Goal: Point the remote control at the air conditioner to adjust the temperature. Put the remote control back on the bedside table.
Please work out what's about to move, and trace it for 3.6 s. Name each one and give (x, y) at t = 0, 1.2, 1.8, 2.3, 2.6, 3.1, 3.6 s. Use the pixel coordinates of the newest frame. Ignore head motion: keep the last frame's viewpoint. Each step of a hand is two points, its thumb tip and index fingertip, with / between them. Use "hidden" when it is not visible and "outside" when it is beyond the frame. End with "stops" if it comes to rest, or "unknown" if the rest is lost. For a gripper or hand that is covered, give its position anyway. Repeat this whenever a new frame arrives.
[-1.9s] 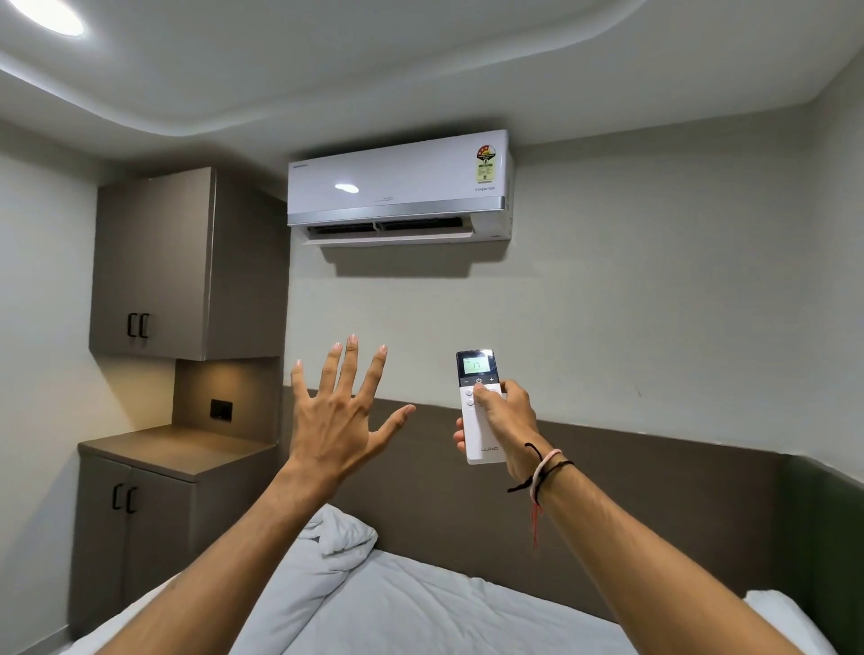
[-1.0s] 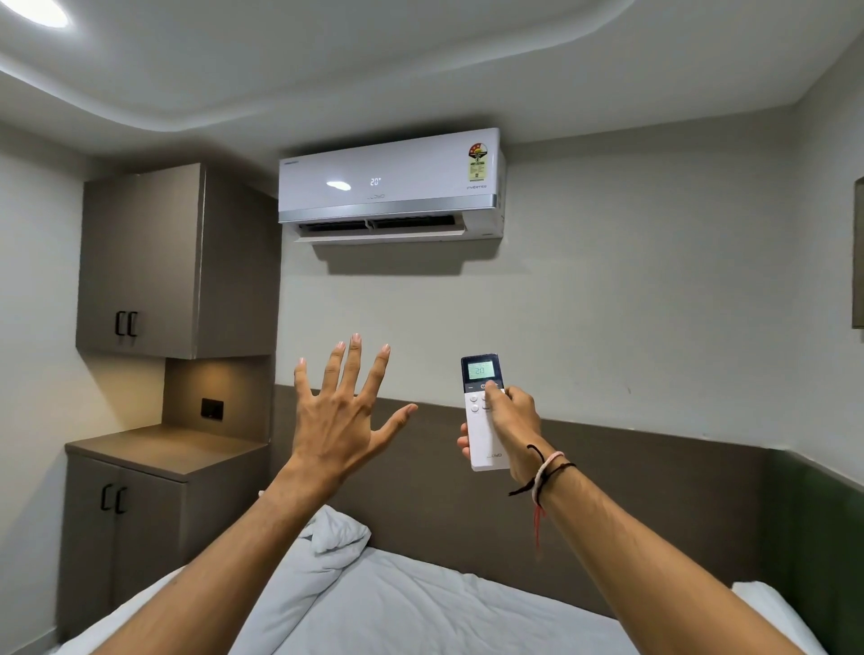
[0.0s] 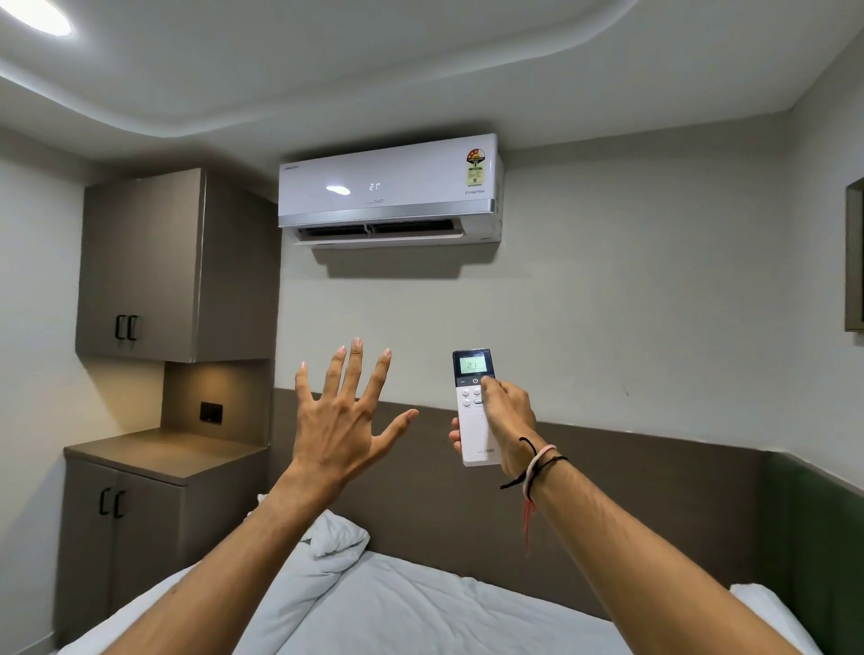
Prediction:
white and black remote control: (477, 408) (490, 408) (517, 440) outside outside outside outside
left hand: (413, 412)/(385, 356) (413, 412)/(386, 359) (448, 443)/(423, 391) (538, 646)/(508, 583) outside outside outside
right hand: (485, 382)/(472, 399) (462, 407)/(498, 393) (491, 429)/(513, 437) (588, 648)/(626, 641) outside outside outside

